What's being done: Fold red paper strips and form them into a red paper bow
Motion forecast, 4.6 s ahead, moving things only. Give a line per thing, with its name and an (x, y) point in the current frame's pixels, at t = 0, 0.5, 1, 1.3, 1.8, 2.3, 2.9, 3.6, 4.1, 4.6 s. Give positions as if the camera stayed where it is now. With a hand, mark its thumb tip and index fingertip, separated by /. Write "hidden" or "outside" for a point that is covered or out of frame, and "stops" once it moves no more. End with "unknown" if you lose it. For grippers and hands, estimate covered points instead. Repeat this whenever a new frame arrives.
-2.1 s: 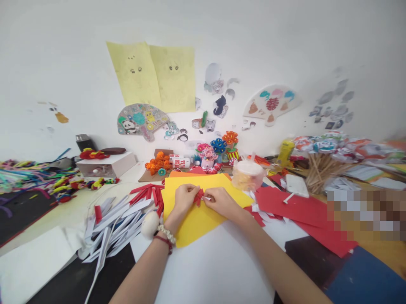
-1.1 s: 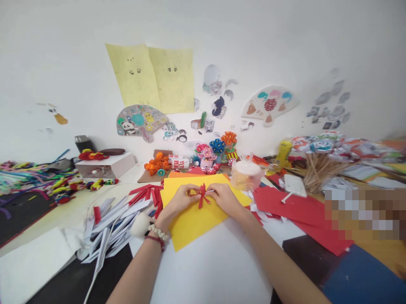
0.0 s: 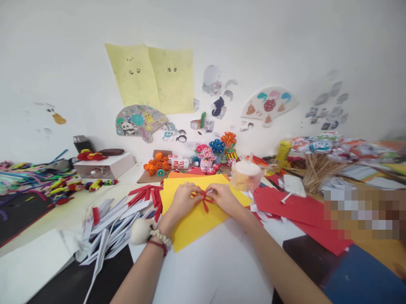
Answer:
red paper bow with a white strip: (204, 195) (205, 196) (203, 193) (204, 195) (204, 191) (206, 188) stops
right hand: (209, 194)/(205, 195) (210, 195)/(203, 190) (208, 194)/(204, 189) (209, 194)/(204, 190) (209, 190)/(212, 191) (209, 189)/(212, 191) (209, 188)/(208, 186) (207, 189)/(206, 191) stops

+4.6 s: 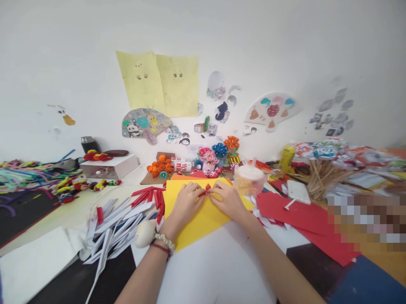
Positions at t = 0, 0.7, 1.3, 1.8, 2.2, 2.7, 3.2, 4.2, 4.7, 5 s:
left hand: (204, 195)/(206, 196) (206, 197)/(207, 197) (205, 197)/(206, 198) (205, 197)/(207, 197) (204, 197)/(206, 197) (206, 202)/(205, 206) (208, 198)/(207, 199) (202, 191)/(202, 196) stops
right hand: (211, 194)/(206, 195) (212, 195)/(208, 196) (213, 196)/(209, 198) (212, 195)/(210, 198) (211, 195)/(210, 197) (209, 199)/(210, 205) (214, 196)/(210, 199) (208, 193)/(213, 196) (209, 196)/(212, 202) (209, 197)/(213, 204)

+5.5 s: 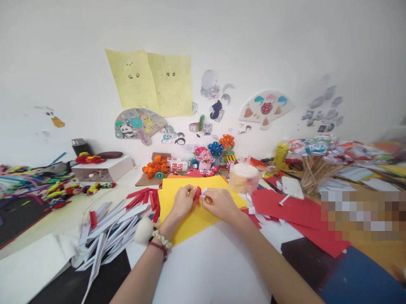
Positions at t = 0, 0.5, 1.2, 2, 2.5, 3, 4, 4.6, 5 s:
left hand: (197, 188)/(196, 197) (197, 188)/(196, 194) (196, 194)/(199, 189) (202, 196)/(203, 195) stops
right hand: (205, 198)/(208, 204) (205, 199)/(208, 206) (209, 194)/(209, 199) (206, 193)/(204, 195) (206, 194)/(204, 196) (206, 196)/(205, 197) stops

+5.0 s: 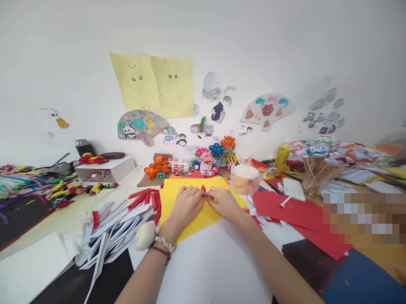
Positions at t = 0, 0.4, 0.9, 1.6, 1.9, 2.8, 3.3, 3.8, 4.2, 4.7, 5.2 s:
red paper bow with a white strip: (203, 190) (203, 191) (203, 193) (204, 194) (204, 196) (204, 199) (200, 195) stops
left hand: (202, 199)/(204, 198) (201, 199)/(202, 201) (200, 202)/(202, 203) (201, 200)/(201, 205) (200, 199)/(201, 203) (202, 201)/(203, 203) (199, 193)/(200, 198) (195, 191)/(195, 196) (194, 190)/(195, 195) (192, 189)/(193, 194) (199, 191)/(198, 198)
right hand: (208, 197)/(207, 201) (207, 198)/(205, 201) (207, 199)/(202, 202) (207, 198)/(205, 202) (207, 198)/(205, 201) (208, 198)/(205, 200) (202, 195)/(206, 197) (206, 200)/(205, 203) (204, 201)/(206, 207) stops

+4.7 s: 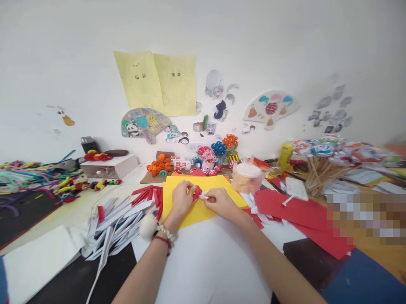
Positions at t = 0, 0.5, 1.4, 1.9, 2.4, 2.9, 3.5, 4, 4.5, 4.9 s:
red paper bow with a white strip: (197, 193) (199, 193) (199, 191) (201, 190) (203, 188) stops
left hand: (194, 187)/(194, 191) (200, 188)/(200, 195) (199, 195)/(197, 198) (197, 188)/(198, 189) (204, 200)/(203, 192) (205, 197)/(206, 195) stops
right hand: (207, 200)/(210, 207) (208, 198)/(210, 205) (206, 199)/(207, 204) (207, 196)/(207, 200) (214, 192)/(211, 192) (213, 190)/(211, 189) (206, 195)/(205, 197) stops

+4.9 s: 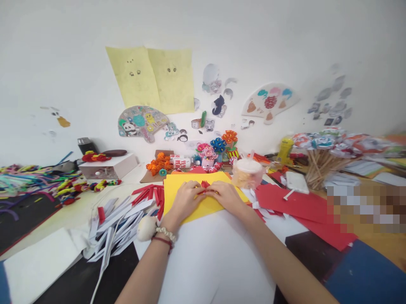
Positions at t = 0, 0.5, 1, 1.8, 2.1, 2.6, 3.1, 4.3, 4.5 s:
right hand: (207, 192)/(205, 193) (206, 192)/(207, 194) (210, 191)/(209, 194) (210, 195)/(211, 199) (210, 195)/(212, 201) (209, 195)/(210, 201) stops

